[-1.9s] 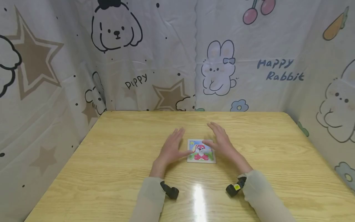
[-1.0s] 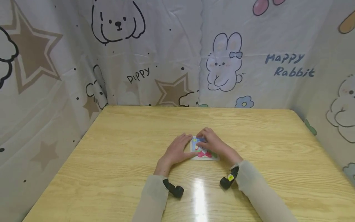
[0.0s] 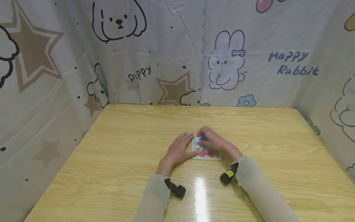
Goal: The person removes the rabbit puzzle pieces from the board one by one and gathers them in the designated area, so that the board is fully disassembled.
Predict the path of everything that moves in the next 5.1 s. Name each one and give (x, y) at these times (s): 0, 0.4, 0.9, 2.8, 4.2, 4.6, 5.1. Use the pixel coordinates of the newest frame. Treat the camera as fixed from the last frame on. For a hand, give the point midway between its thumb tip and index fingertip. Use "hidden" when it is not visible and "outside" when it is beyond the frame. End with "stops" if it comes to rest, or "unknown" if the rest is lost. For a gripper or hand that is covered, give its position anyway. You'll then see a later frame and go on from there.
blue puzzle piece with yellow-green motif: (197, 139) (197, 140) (198, 139) (226, 140) (231, 141) hidden hidden
right hand: (197, 139) (197, 138) (198, 137) (226, 137) (229, 138) (220, 138) (208, 138)

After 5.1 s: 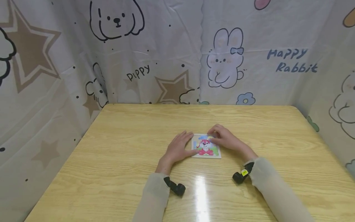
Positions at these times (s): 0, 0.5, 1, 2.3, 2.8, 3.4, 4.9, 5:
blue puzzle piece with pink-red edge: (204, 138) (203, 138) (203, 138) (203, 137) (204, 137) (207, 136) (230, 138) (231, 138)
right hand: (208, 136) (201, 138) (200, 139) (201, 136) (203, 135) (206, 134) (229, 135) (231, 135)

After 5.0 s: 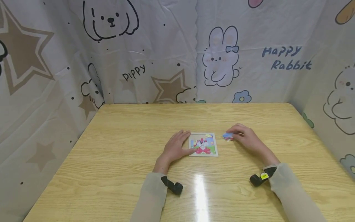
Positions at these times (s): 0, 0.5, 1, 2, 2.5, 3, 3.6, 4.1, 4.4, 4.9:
blue puzzle piece with pink-red edge: (228, 136) (235, 136) (239, 137) (238, 137) hidden hidden (239, 136) stops
right hand: (227, 133) (233, 133) (237, 133) (236, 133) (223, 134) (211, 136) (206, 138) (206, 138) (206, 137) (207, 135)

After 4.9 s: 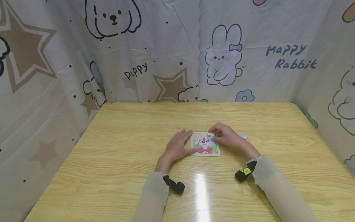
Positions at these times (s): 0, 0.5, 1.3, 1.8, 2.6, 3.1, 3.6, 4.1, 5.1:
blue puzzle piece with pale yellow corner: (211, 136) (211, 137) (229, 136) (238, 136) (251, 137) stops
right hand: (209, 135) (210, 132) (227, 131) (236, 131) (249, 131) (253, 132) (251, 133) (248, 132) (209, 136)

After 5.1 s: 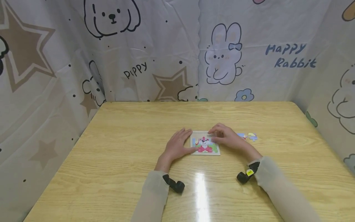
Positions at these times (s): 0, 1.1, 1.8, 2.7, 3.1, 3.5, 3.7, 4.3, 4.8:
blue-green puzzle piece with rabbit ear: (196, 142) (196, 142) (196, 141) (208, 141) (216, 142) (222, 143) (226, 143) (230, 144) (231, 145)
right hand: (208, 135) (196, 139) (195, 139) (208, 137) (215, 138) (221, 139) (224, 140) (229, 141) (229, 141)

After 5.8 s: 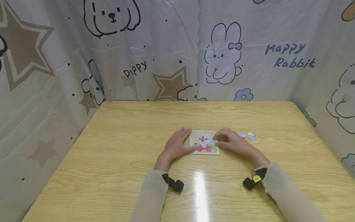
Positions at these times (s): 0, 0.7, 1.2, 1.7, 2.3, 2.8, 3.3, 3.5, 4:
puzzle piece with rabbit face: (204, 141) (203, 141) (203, 141) (203, 141) (204, 140) (212, 141) (223, 141) (226, 141) (235, 143)
right hand: (213, 140) (202, 139) (202, 139) (202, 138) (205, 136) (213, 137) (222, 138) (226, 139) (234, 140)

